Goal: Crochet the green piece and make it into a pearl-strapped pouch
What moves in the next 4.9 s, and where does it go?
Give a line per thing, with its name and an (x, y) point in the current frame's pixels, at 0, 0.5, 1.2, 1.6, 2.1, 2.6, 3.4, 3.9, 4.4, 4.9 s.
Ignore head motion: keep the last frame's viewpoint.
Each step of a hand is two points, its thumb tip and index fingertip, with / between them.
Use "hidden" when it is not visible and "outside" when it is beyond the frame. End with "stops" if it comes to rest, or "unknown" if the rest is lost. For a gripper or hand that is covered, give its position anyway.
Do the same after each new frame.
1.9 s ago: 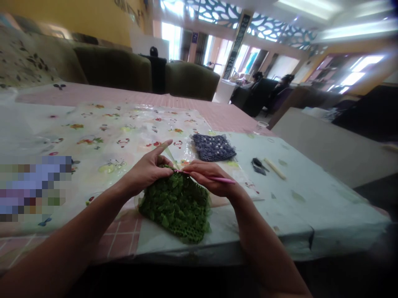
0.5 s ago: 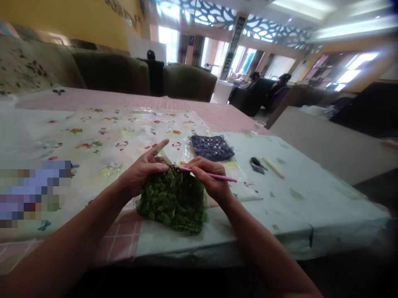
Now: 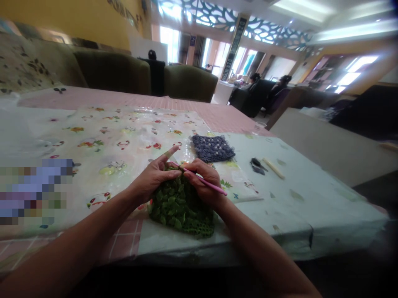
green crochet piece: (180, 205) (179, 207) (174, 199) (180, 209) (179, 204) (179, 202) (174, 199) (182, 207) (181, 206) (175, 198)
pink crochet hook: (203, 180) (192, 188) (208, 178) (204, 179) (209, 177) (211, 181) (203, 183) (205, 180) (198, 186) (205, 184)
left hand: (182, 171)/(177, 146) (185, 175)/(187, 158) (169, 170)/(180, 153) (181, 178)/(188, 163) (178, 172)/(185, 157) (178, 169)/(179, 148) (174, 168)/(179, 150) (181, 173)/(184, 155) (187, 172)/(181, 151) (174, 170)/(180, 152)
right hand: (185, 173)/(184, 174) (182, 176)/(182, 178) (194, 173)/(191, 178) (189, 175)/(187, 174) (195, 173)/(187, 172) (194, 175)/(182, 172) (188, 176)/(183, 175) (190, 172)/(186, 174) (185, 172)/(183, 174) (190, 176)/(186, 176)

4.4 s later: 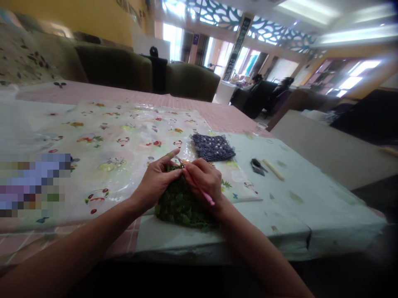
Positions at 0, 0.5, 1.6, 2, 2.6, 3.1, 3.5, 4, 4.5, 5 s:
green crochet piece: (180, 204) (174, 195) (173, 197) (172, 197) (174, 198) (184, 211) (181, 201) (178, 197) (183, 204) (184, 202)
pink crochet hook: (198, 185) (205, 183) (207, 181) (206, 181) (212, 177) (202, 181) (211, 176) (207, 185) (202, 190) (209, 182)
left hand: (187, 170)/(181, 149) (174, 168)/(181, 150) (175, 168)/(180, 148) (174, 168)/(180, 149) (174, 170)/(182, 154) (187, 179)/(192, 168) (179, 170)/(187, 159) (179, 168)/(180, 146) (179, 171)/(185, 154) (181, 171)/(186, 151)
right hand: (185, 170)/(183, 172) (190, 174)/(186, 173) (193, 174)/(188, 176) (192, 175)/(187, 176) (197, 169)/(194, 177) (188, 175)/(181, 168) (197, 171)/(190, 170) (189, 174)/(182, 172) (186, 179)/(182, 176) (193, 173)/(190, 176)

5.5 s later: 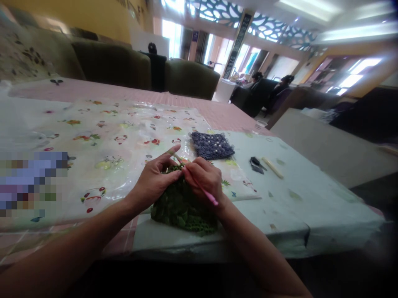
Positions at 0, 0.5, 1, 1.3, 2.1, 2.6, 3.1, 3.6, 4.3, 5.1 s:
green crochet piece: (180, 207) (171, 197) (179, 208) (183, 205) (175, 191) (181, 194) (174, 192) (175, 190) (182, 187) (182, 192)
pink crochet hook: (199, 184) (205, 182) (204, 180) (210, 178) (209, 183) (192, 192) (204, 187) (207, 180) (214, 175) (201, 190)
left hand: (186, 171)/(180, 145) (172, 167)/(180, 147) (180, 176)/(188, 160) (182, 172)/(193, 162) (174, 165)/(184, 147) (182, 167)/(180, 150) (175, 166)/(179, 147) (174, 166)/(178, 145) (176, 165)/(176, 138) (179, 172)/(180, 140)
right hand: (184, 169)/(184, 175) (189, 172)/(186, 174) (189, 172)/(186, 175) (196, 167)/(187, 164) (191, 174)/(184, 173) (183, 174)/(182, 177) (189, 175)/(185, 177) (194, 171)/(192, 181) (199, 167)/(200, 178) (186, 172)/(190, 182)

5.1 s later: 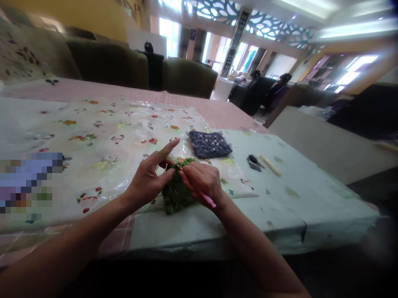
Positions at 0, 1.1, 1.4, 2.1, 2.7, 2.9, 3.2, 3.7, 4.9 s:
green crochet piece: (178, 191) (172, 192) (179, 201) (176, 207) (169, 200) (166, 194) (171, 199) (178, 205) (172, 185)
pink crochet hook: (197, 189) (210, 177) (204, 184) (195, 186) (203, 183) (207, 179) (207, 174) (205, 177) (195, 194)
left hand: (175, 170)/(176, 139) (168, 167)/(174, 141) (175, 175)/(182, 148) (180, 171)/(178, 147) (169, 166)/(172, 139) (165, 165)/(172, 140) (173, 171)/(178, 144) (180, 175)/(187, 161) (175, 169)/(178, 143)
right hand: (182, 171)/(186, 181) (194, 169)/(195, 180) (187, 172)/(186, 176) (181, 172)/(181, 177) (189, 174)/(186, 176) (193, 171)/(191, 178) (192, 171)/(192, 179) (192, 169)/(184, 165) (179, 174)/(178, 176)

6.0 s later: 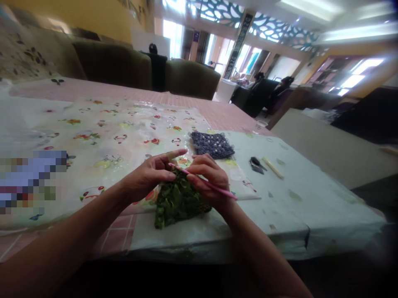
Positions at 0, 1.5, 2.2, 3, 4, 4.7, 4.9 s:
green crochet piece: (178, 201) (170, 197) (172, 206) (180, 209) (188, 200) (223, 180) (213, 188)
pink crochet hook: (205, 181) (216, 180) (217, 176) (200, 185) (208, 177) (244, 156) (229, 161)
left hand: (178, 176)/(186, 151) (168, 167)/(173, 137) (170, 174)/(182, 142) (186, 175)/(183, 145) (156, 147)/(162, 165) (111, 116)/(122, 133) (141, 130)/(153, 128)
right hand: (189, 175)/(186, 177) (198, 173)/(195, 181) (201, 172)/(199, 178) (186, 176)/(184, 174) (196, 166)/(190, 166) (235, 145)/(228, 148) (219, 152)/(212, 155)

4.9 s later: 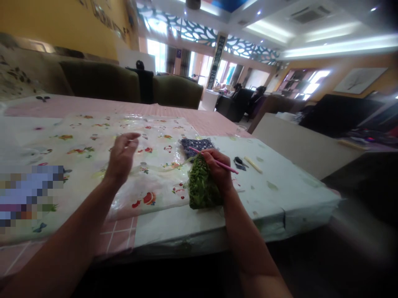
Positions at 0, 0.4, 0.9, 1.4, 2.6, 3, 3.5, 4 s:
green crochet piece: (203, 184) (191, 197) (184, 201) (181, 199) (162, 186) (164, 188) (162, 198) (162, 179)
pink crochet hook: (213, 161) (201, 170) (195, 176) (197, 177) (188, 175) (192, 181) (191, 188) (192, 185)
left hand: (138, 141)/(149, 138) (160, 153)/(174, 149) (142, 147)/(149, 139) (176, 166)/(185, 165) (170, 167)/(170, 139) (171, 173)/(174, 145) (169, 174)/(175, 150) (162, 169)/(172, 157)
right hand: (204, 154)/(200, 157) (189, 164)/(185, 167) (184, 169)/(179, 169) (186, 170)/(180, 167) (181, 169)/(174, 163) (184, 177)/(175, 168) (181, 185)/(170, 177) (178, 177)/(170, 175)

